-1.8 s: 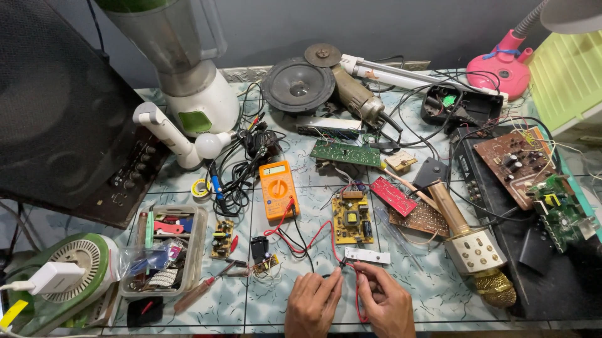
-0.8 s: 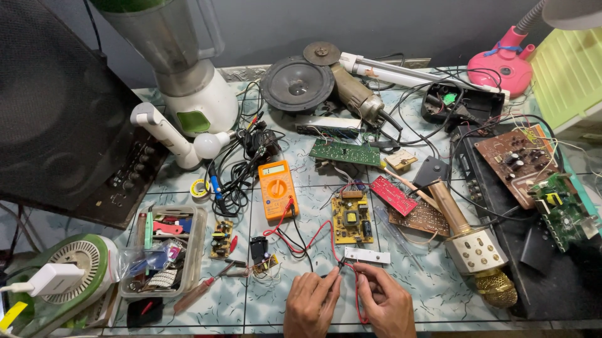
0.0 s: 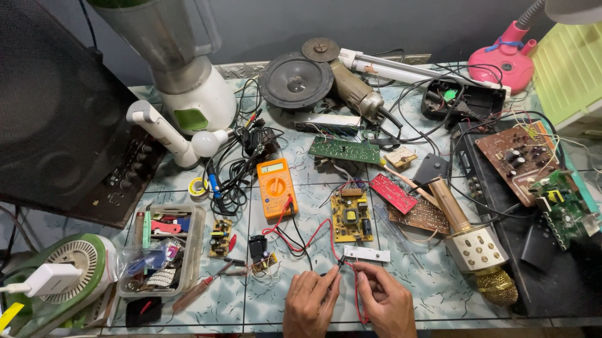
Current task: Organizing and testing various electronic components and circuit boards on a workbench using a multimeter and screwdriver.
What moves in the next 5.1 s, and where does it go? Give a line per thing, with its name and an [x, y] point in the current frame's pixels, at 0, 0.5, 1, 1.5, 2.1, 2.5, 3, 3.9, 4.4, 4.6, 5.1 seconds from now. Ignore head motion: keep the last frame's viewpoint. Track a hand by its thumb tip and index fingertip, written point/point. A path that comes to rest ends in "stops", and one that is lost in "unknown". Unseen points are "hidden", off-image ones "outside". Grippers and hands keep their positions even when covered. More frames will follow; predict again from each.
narrow white circuit board: [367, 253] [367, 253] [367, 253] [367, 253] [359, 253] [351, 253] stops
red multimeter probe: [351, 265] [351, 265] [351, 266] [378, 269] [372, 269] [364, 270] stops
right hand: [360, 276]/[353, 268] [360, 276]/[353, 268] [361, 276]/[353, 269] [379, 272]/[389, 258] [374, 275]/[374, 263] [366, 277]/[365, 264] stops

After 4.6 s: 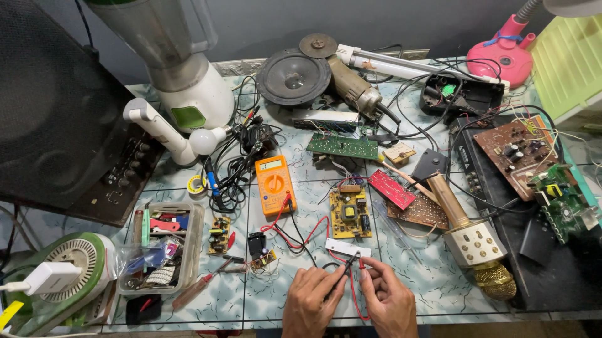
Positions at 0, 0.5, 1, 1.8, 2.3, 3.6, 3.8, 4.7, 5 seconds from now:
red multimeter probe: [362, 266] [362, 266] [362, 263] [315, 259] [309, 257] [311, 256] stops
black multimeter probe: [347, 265] [347, 265] [345, 266] [313, 271] [306, 270] [309, 269] stops
left hand: [346, 278]/[344, 266] [346, 278]/[344, 267] [345, 277]/[342, 266] [320, 275]/[316, 256] [314, 273]/[308, 253] [315, 275]/[311, 255] stops
right hand: [362, 273]/[361, 262] [363, 274]/[362, 261] [364, 274]/[365, 257] [365, 264]/[366, 247] [371, 259]/[368, 251] [366, 263]/[371, 250] [365, 267]/[369, 250] [371, 266]/[369, 255] [369, 266]/[368, 254]

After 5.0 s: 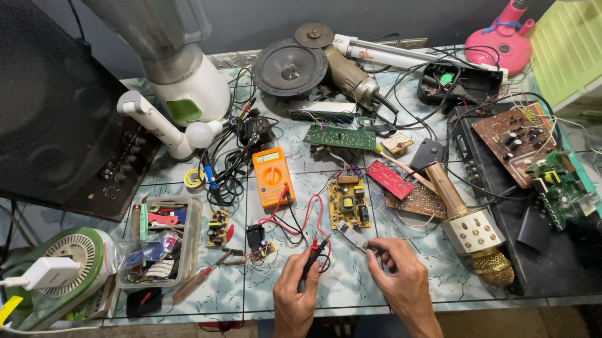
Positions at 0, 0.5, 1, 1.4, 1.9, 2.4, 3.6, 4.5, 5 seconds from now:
red multimeter probe: [313, 247] [323, 249] [347, 269] [357, 285] [359, 293] [380, 294] [388, 274] stops
black multimeter probe: [311, 260] [320, 262] [345, 278] [355, 294] [330, 278] [346, 276] [345, 270] stops
left hand: [318, 267]/[313, 248] [325, 269]/[322, 251] [348, 287]/[346, 267] [354, 304]/[352, 282] [331, 290]/[323, 270] [346, 284]/[339, 280] [340, 282]/[337, 272] stops
right hand: [369, 255]/[367, 244] [358, 262]/[360, 249] [354, 280]/[355, 272] [362, 294]/[358, 288] [373, 291]/[373, 288] [379, 283]/[373, 267] [378, 272]/[370, 258] stops

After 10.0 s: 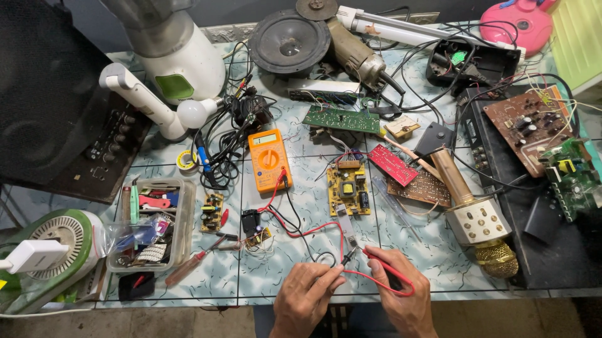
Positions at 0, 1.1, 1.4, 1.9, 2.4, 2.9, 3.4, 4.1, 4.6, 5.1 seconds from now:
black multimeter probe: [345, 261] [344, 260] [345, 260] [341, 260] [341, 261] [343, 261] [344, 262] [343, 263] [333, 273] [334, 272]
left hand: [343, 279]/[342, 265] [343, 278]/[342, 264] [343, 277]/[342, 264] [339, 278]/[336, 265] [338, 277]/[337, 266] [340, 278]/[339, 266] [342, 278]/[339, 265] [341, 280]/[338, 266] [337, 282]/[332, 274] [335, 280]/[333, 271]

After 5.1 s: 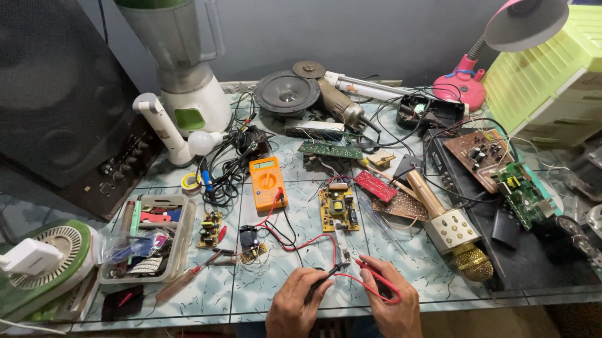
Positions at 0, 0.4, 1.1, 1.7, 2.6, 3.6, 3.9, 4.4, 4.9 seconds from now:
narrow white circuit board: [341, 241] [341, 241] [341, 241] [343, 243] [350, 212] [322, 165] [323, 168] [327, 170] [331, 179]
red multimeter probe: [378, 277] [375, 264] [334, 269] [317, 245] stops
black multimeter probe: [328, 274] [320, 269] [322, 255] [307, 238] [322, 244] stops
left hand: [330, 282]/[328, 273] [323, 276]/[320, 268] [330, 279]/[331, 269] [291, 254]/[310, 243] [337, 193]/[345, 186] [303, 172]/[301, 163] [302, 176]/[299, 169] [316, 184]/[310, 180] [333, 200]/[326, 194]
right hand: [363, 272]/[360, 258] [360, 262]/[353, 248] [343, 274]/[330, 245] [339, 259]/[349, 238] [362, 229]/[365, 223] [337, 169]/[346, 153] [334, 172]/[339, 161] [335, 168]/[339, 160] [335, 173]/[337, 165]

